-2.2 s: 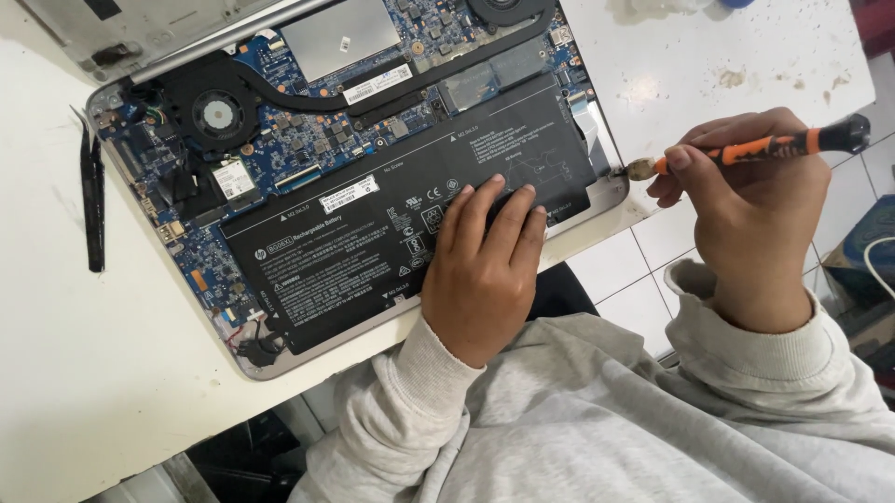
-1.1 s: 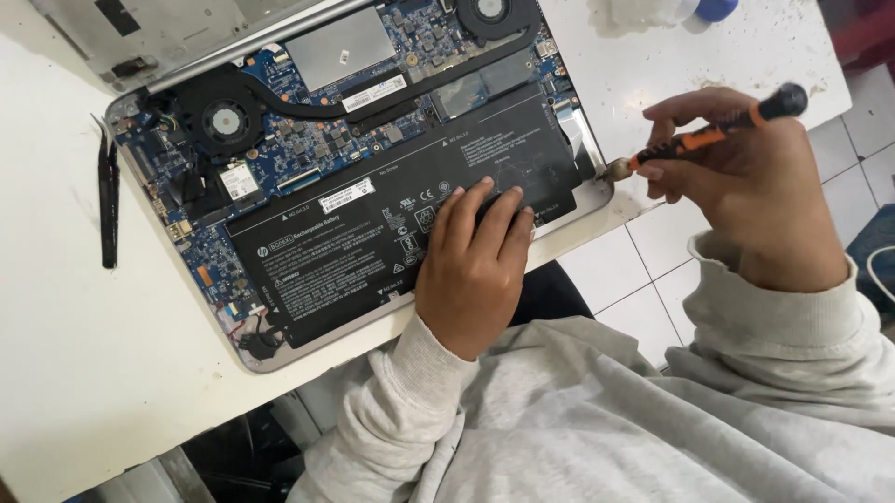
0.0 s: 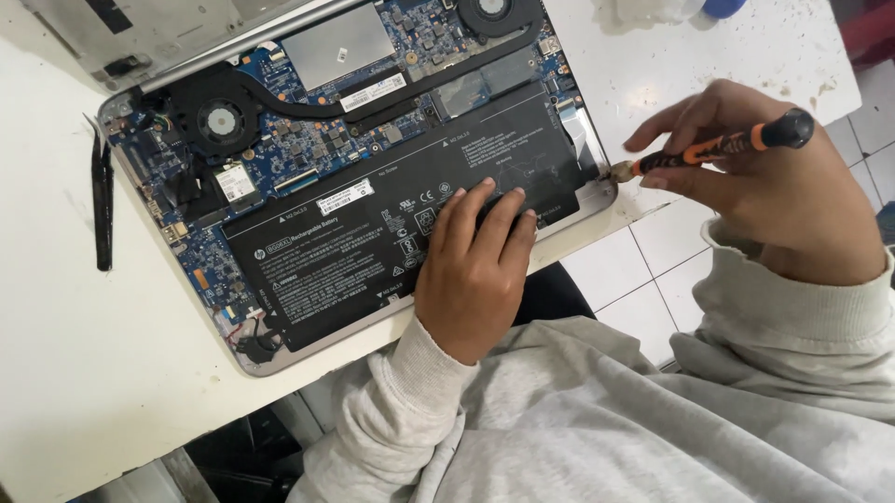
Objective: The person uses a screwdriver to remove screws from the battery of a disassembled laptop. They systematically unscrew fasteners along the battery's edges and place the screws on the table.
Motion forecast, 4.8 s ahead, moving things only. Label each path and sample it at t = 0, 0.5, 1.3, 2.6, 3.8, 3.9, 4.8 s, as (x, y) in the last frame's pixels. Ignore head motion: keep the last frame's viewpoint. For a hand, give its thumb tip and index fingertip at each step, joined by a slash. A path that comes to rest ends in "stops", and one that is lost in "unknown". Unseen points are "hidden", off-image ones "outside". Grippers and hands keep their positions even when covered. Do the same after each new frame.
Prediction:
orange and black screwdriver: (708, 151) (714, 160) (717, 160) (714, 165) (718, 161) (720, 159) (717, 168)
right hand: (649, 178)/(681, 161) (698, 189)/(695, 168) (670, 167)/(706, 140) (685, 180)/(739, 142) (700, 150)/(762, 135) (703, 148)/(762, 134) (681, 156)/(743, 148)

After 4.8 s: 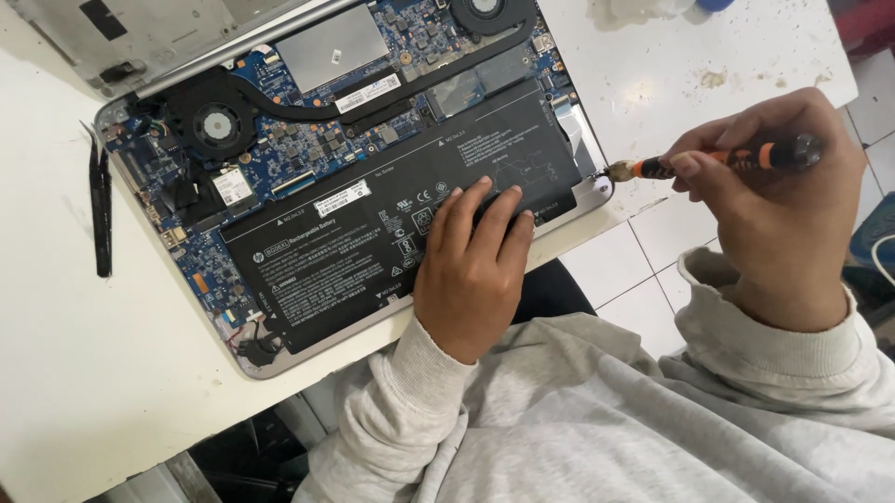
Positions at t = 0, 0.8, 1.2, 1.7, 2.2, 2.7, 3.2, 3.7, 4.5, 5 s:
orange and black screwdriver: (710, 162) (702, 167) (702, 166) (710, 155) (738, 146) (666, 161) (615, 180) (602, 173) (518, 55) (516, 44)
left hand: (519, 219)/(528, 219) (522, 223)/(522, 213) (522, 224)/(521, 214) (522, 224)/(520, 215) (523, 223)/(521, 216) (506, 257)/(498, 225) (481, 234)/(482, 230) (482, 226)/(491, 194) (369, 244)/(361, 215) (393, 242)/(378, 225)
right hand: (674, 152)/(736, 142) (643, 179)/(662, 137) (642, 180)/(671, 141) (663, 177)/(709, 134) (703, 147)/(756, 125) (647, 158)/(665, 147) (602, 180)/(615, 170) (599, 164)/(609, 162) (489, 49)/(511, 42) (475, 20)/(484, 43)

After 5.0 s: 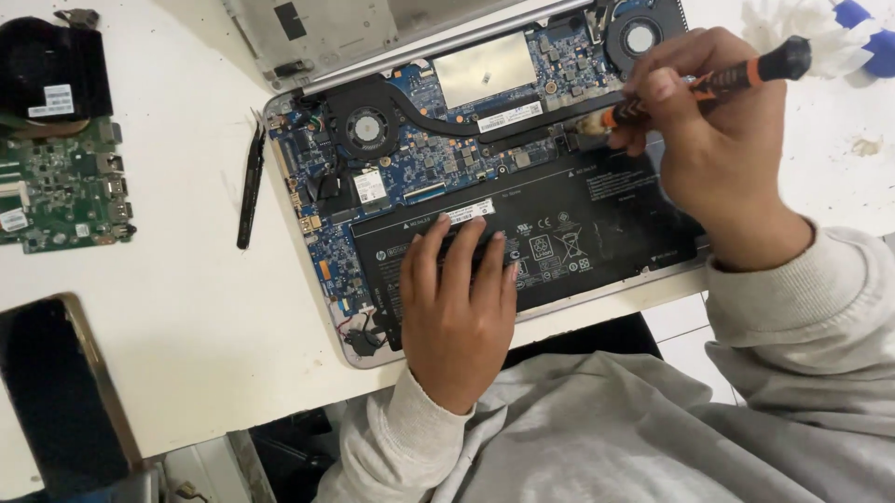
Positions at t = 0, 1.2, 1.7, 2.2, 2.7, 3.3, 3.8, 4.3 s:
orange and black screwdriver: (688, 91) (689, 119) (689, 119) (677, 114) (676, 117) (682, 98) (684, 100) (680, 86)
right hand: (654, 64)/(648, 84) (608, 121)/(653, 116) (606, 119)/(650, 119) (592, 140)/(624, 122) (610, 143)/(631, 120) (620, 116)/(673, 72) (617, 119)/(677, 62) (628, 117)/(660, 78)

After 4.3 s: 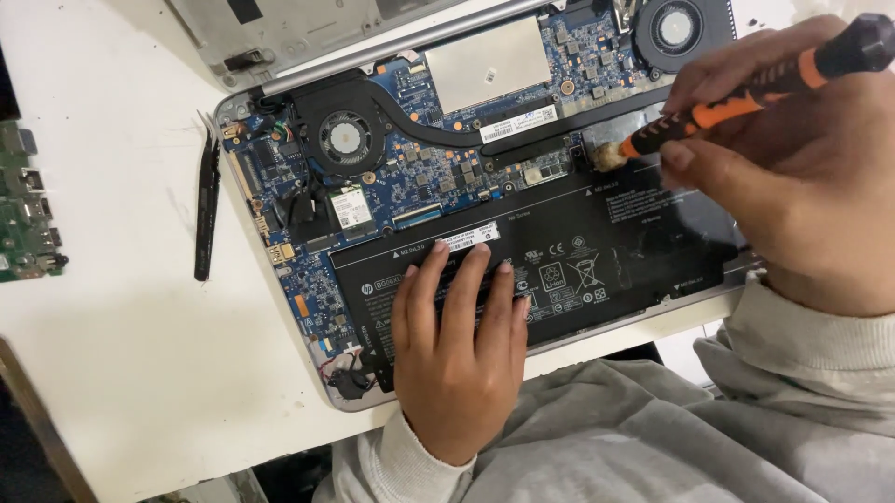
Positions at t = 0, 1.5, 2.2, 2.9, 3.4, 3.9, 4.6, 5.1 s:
orange and black screwdriver: (734, 103) (739, 126) (731, 130) (726, 142) (725, 118) (697, 106) (705, 129) (708, 111)
right hand: (664, 136)/(710, 93) (680, 138)/(750, 99) (679, 139)/(733, 112) (646, 155)/(693, 78) (629, 146)/(681, 99) (643, 155)/(676, 105) (622, 151)/(664, 119) (640, 145)/(683, 106)

